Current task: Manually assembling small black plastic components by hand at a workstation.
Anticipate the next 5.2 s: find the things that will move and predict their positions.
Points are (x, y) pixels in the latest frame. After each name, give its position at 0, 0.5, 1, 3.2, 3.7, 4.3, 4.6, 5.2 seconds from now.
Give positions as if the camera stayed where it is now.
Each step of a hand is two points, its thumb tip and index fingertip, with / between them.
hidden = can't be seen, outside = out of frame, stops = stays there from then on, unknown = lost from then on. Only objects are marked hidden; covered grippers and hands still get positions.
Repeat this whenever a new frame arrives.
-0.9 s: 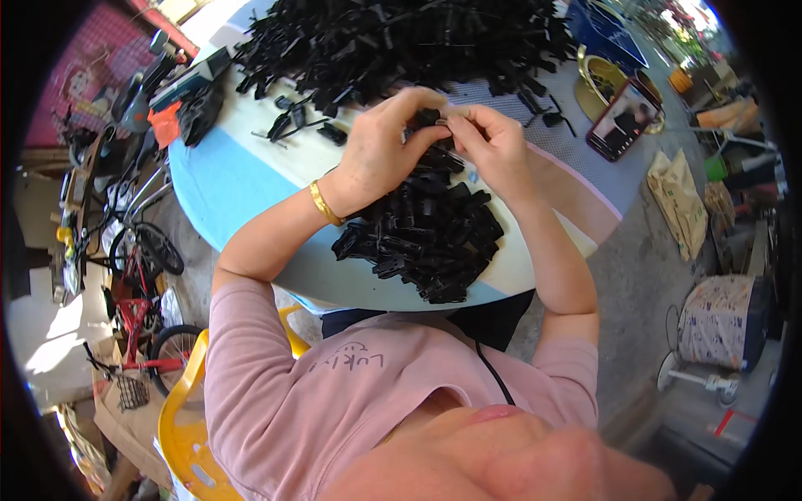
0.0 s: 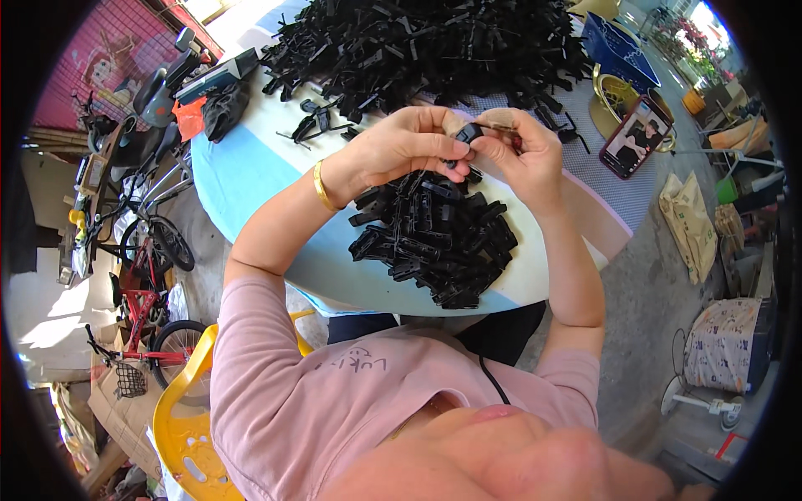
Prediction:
small metal tool with blue handle: (499, 130) (484, 170) hidden (462, 196) (491, 183) (467, 181) (460, 186) (503, 177)
black plastic component: hidden hidden hidden (419, 147) (457, 158) (438, 148) (434, 143) (440, 165)
left hand: (460, 148)/(468, 141) (460, 140)/(464, 111) (463, 142)/(463, 127) (434, 158)/(431, 124) (436, 185)/(437, 107) (440, 174)/(439, 161) (430, 161)/(434, 134) (449, 179)/(446, 162)
right hand: (477, 140)/(478, 122) (476, 133)/(472, 132) (470, 136)/(462, 138) (446, 148)/(434, 157) (464, 165)/(470, 138) (460, 146)/(455, 135) (451, 150)/(448, 146) (480, 143)/(475, 128)

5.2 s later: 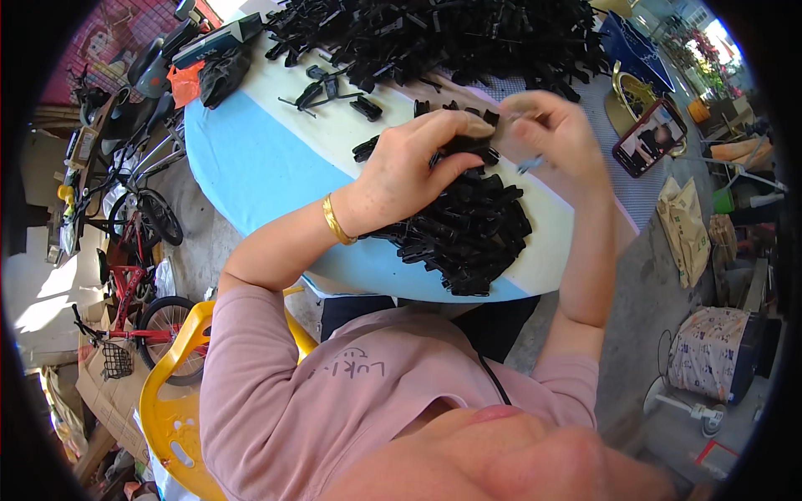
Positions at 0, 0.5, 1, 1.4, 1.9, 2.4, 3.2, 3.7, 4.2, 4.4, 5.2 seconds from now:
small metal tool with blue handle: (529, 163) (554, 102) (488, 172) (486, 166) (483, 179) (495, 134) (483, 173) (482, 182) (549, 92) (534, 86) (467, 128)
black plastic component: hidden (541, 90) (457, 111) (457, 113) (452, 125) (429, 92) (451, 115) (443, 127) hidden hidden hidden
left hand: (477, 158)/(476, 140) (461, 167)/(474, 150) (470, 160)/(460, 78) (455, 130)/(457, 85) (451, 132)/(447, 114) (416, 75)/(454, 67) (461, 140)/(466, 99) (456, 136)/(452, 115) (478, 198)/(490, 156) (474, 190)/(484, 146) (447, 138)/(457, 77)
right hand: (509, 124)/(503, 109) (545, 108)/(559, 103) (465, 130)/(467, 120) (483, 122)/(473, 119) (470, 128)/(463, 137) (473, 136)/(485, 126) (476, 126)/(464, 127) (465, 131)/(451, 130) (538, 91)/(549, 89) (533, 88)/(543, 86) (442, 141)/(460, 142)

